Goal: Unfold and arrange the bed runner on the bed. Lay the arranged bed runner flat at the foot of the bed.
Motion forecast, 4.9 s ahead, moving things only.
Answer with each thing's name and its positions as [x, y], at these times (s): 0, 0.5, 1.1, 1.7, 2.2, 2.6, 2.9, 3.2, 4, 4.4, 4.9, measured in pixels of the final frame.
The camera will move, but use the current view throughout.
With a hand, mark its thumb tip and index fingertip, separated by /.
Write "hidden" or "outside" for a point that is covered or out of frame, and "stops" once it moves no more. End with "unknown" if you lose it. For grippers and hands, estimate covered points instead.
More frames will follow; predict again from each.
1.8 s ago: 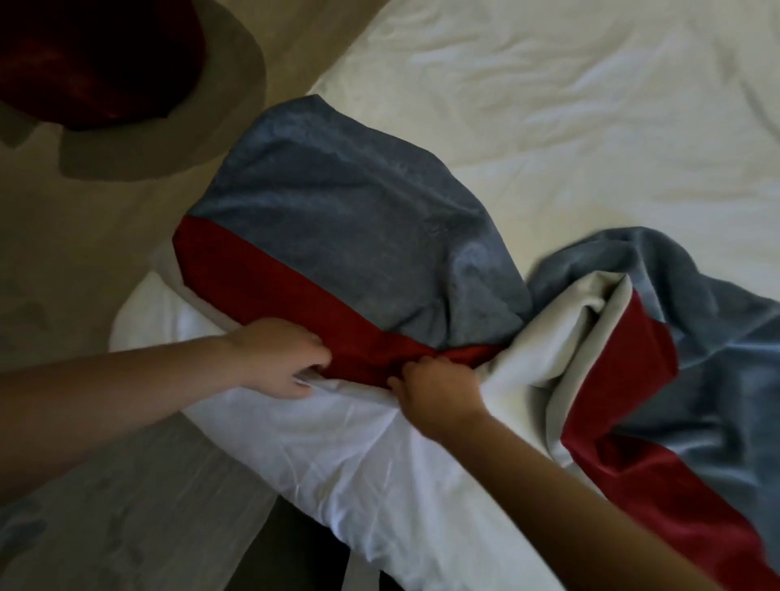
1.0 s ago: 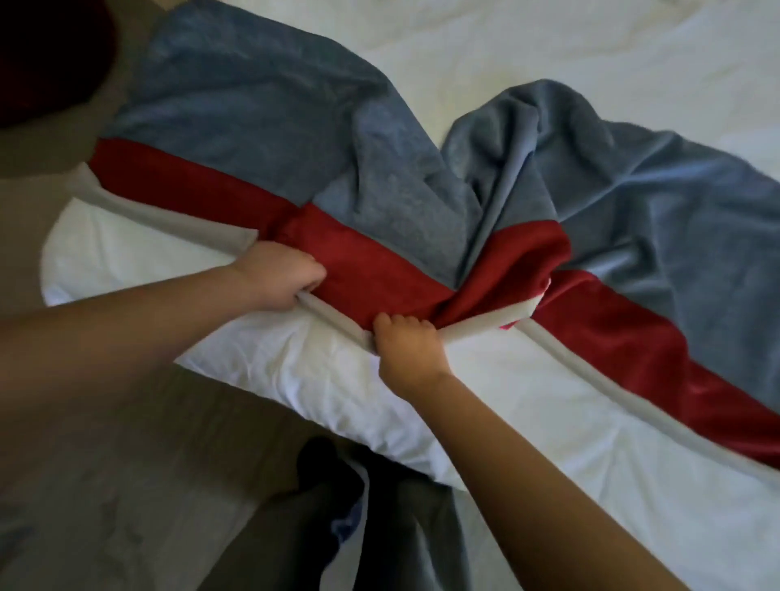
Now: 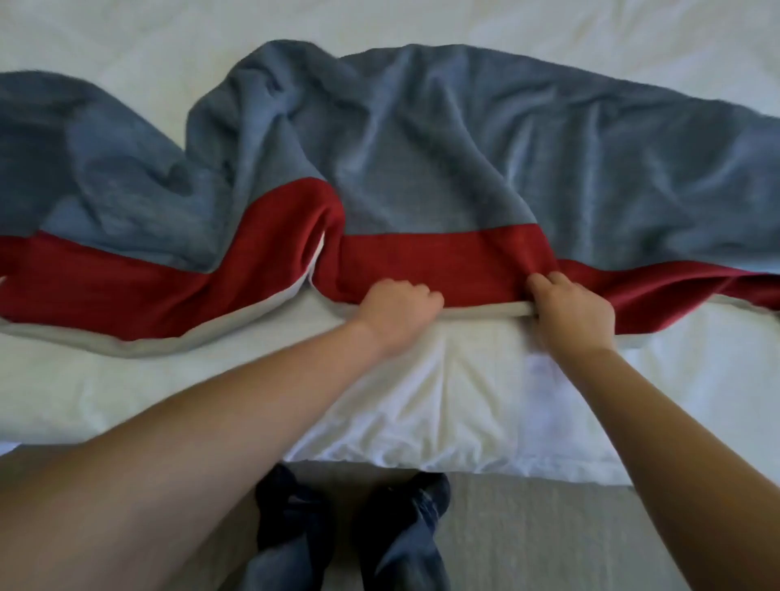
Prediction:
blue-grey bed runner with red stripe: [414, 183] [510, 198] [573, 186] [744, 218] outside outside outside [778, 213] outside outside outside
left hand: [423, 305]/[427, 302] [593, 362]/[600, 311] [668, 336]/[669, 321] outside outside outside outside outside outside outside outside
right hand: [546, 299]/[538, 292] [693, 354]/[680, 298] outside/[764, 355] outside outside outside outside outside outside outside outside

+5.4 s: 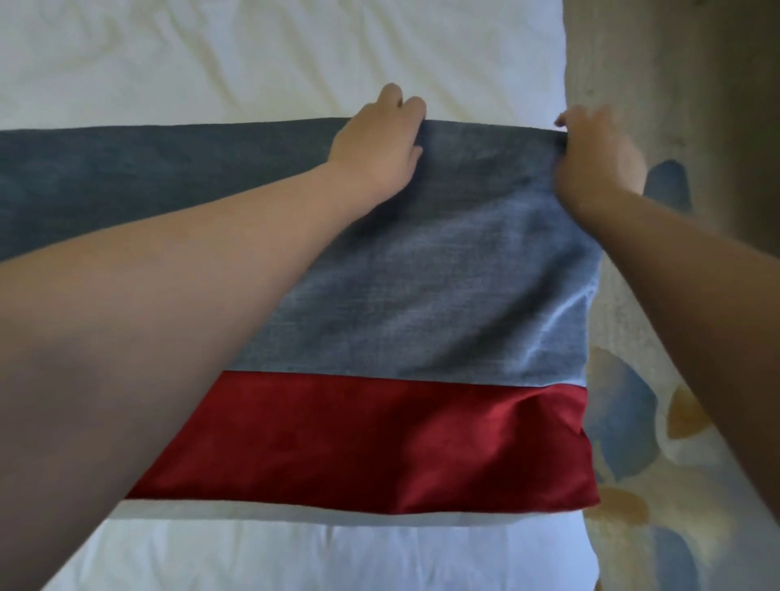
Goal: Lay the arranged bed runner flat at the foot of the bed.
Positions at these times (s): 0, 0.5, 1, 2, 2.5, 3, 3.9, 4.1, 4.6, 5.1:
blue-grey bed runner with red stripe: [292, 299] [135, 299] [123, 480] [172, 516] [78, 398] outside [41, 362] [41, 362] [274, 322] [298, 304]
left hand: [413, 142]/[409, 122] [397, 256]/[390, 212] [437, 535]/[441, 511] [444, 573]/[438, 572] [244, 539]/[237, 538] [229, 565]/[238, 563] [271, 354]/[262, 355] [274, 222]/[297, 220] [282, 159]/[272, 161] [305, 128]/[299, 139]
right hand: [586, 153]/[574, 124] [454, 266]/[457, 212] [504, 554]/[501, 516] [536, 562]/[524, 537] [295, 546]/[304, 523] [294, 566]/[301, 553] [423, 383]/[425, 396] [471, 301]/[466, 301] [465, 133]/[470, 139] [478, 134]/[503, 147]

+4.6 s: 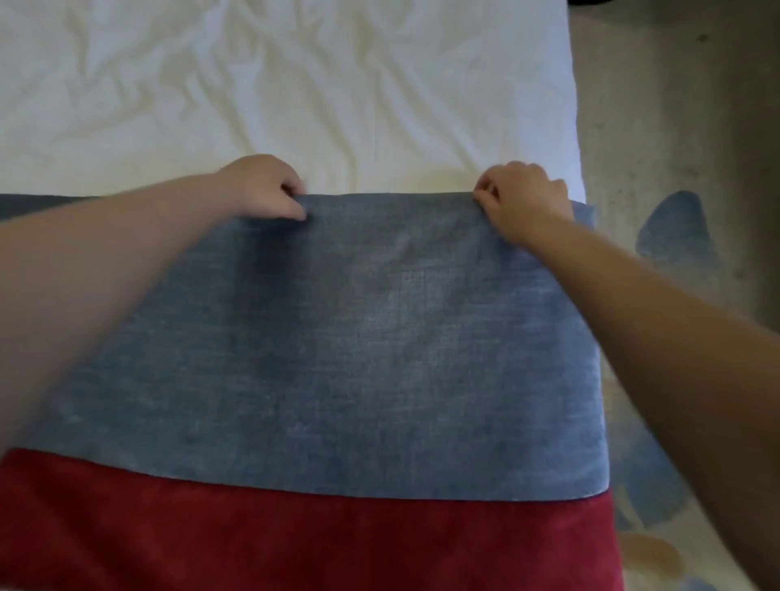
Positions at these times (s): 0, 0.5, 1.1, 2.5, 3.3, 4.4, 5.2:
blue-grey bed runner with red stripe: [292, 378] [316, 358] [301, 335] outside outside outside outside
left hand: [302, 210]/[292, 212] [323, 180]/[318, 189] [339, 179]/[329, 184] [251, 531]/[250, 489] outside outside outside
right hand: [480, 184]/[485, 188] [493, 183]/[517, 195] [519, 184]/[540, 198] [348, 527]/[365, 483] outside outside [14, 583]/[39, 560]

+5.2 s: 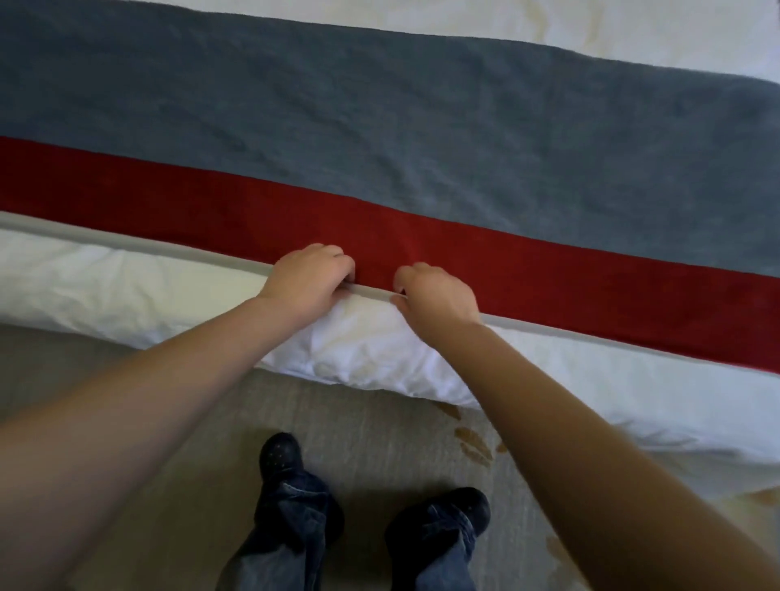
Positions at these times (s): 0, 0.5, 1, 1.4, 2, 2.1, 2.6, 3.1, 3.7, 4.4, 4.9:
blue-grey bed runner with red stripe: [341, 158] [262, 152] [152, 143] [139, 141] [149, 134] [155, 137] [113, 147] [33, 134] [6, 130] outside outside
left hand: [349, 285]/[351, 281] [298, 280]/[300, 280] [198, 284]/[199, 286] [127, 267]/[131, 269] [69, 254]/[80, 251] [53, 244]/[71, 243] [28, 254]/[44, 255] outside outside outside outside
right hand: [393, 290]/[401, 283] [370, 302]/[380, 298] [272, 300]/[268, 300] [238, 294]/[228, 288] [173, 282]/[186, 271] [149, 271]/[160, 258] [118, 281]/[129, 275] [50, 264]/[49, 260] outside outside outside

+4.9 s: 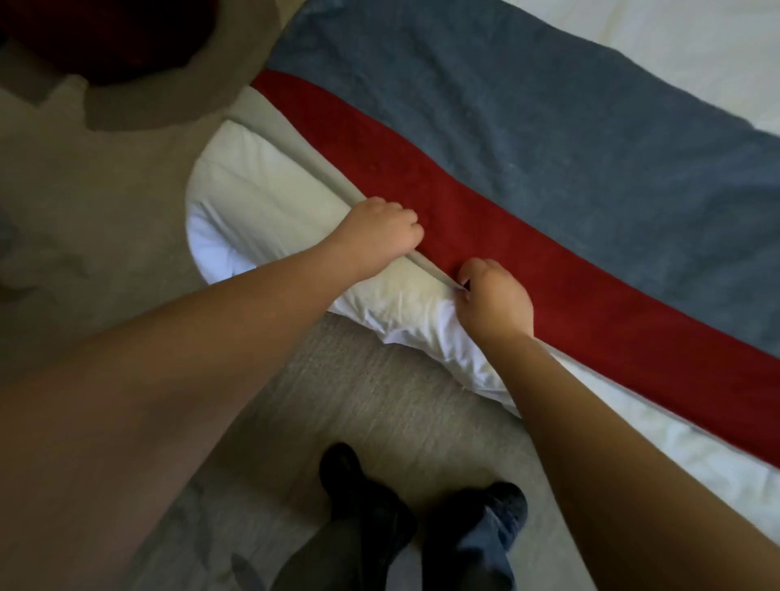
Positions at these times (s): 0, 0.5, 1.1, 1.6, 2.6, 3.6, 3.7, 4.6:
blue-grey bed runner with red stripe: [573, 195] [556, 194] [594, 187] [581, 185] [411, 129] [394, 112] [402, 116] [540, 185]
left hand: [396, 236]/[405, 239] [371, 246]/[376, 254] [338, 234]/[354, 241] [305, 202]/[314, 196] [211, 153]/[218, 158] [198, 162]/[203, 161] [191, 168]/[192, 165] [334, 252]/[339, 255]
right hand: [472, 286]/[464, 276] [462, 322]/[459, 316] [445, 315]/[443, 299] [412, 271]/[414, 263] [276, 180]/[278, 173] [296, 221]/[291, 207] [301, 233]/[291, 219] [468, 334]/[469, 321]

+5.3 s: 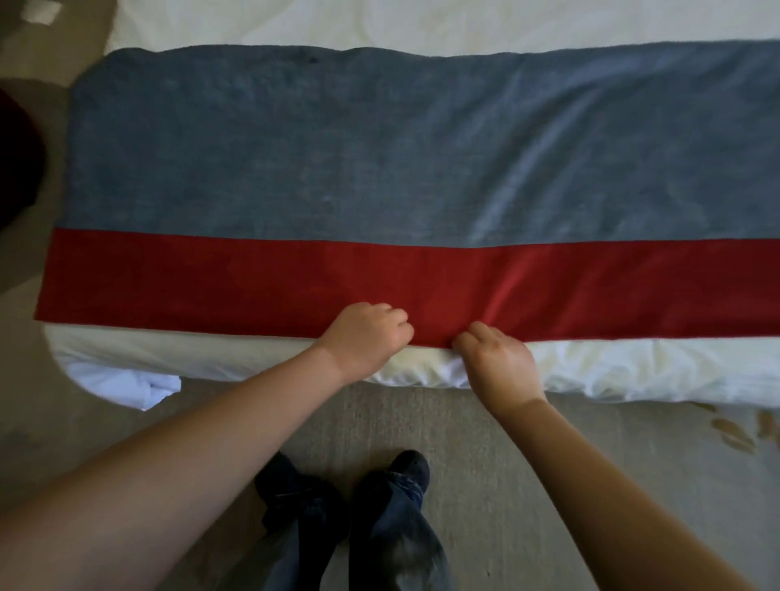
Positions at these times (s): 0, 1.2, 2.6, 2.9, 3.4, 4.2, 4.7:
blue-grey bed runner with red stripe: [487, 195] [328, 142] [253, 155] [221, 166] [179, 183] [166, 181] [205, 194]
left hand: [371, 348]/[380, 351] [164, 51]/[167, 57] [80, 98]/[107, 106] [69, 116]/[93, 104] [65, 137]/[86, 118] [37, 174]/[16, 173] [56, 180]/[64, 188]
right hand: [484, 390]/[473, 367] [224, 69]/[242, 71] [131, 78]/[162, 96] [85, 109]/[118, 119] [81, 145]/[93, 139] [92, 146]/[87, 141] [105, 176]/[104, 173]

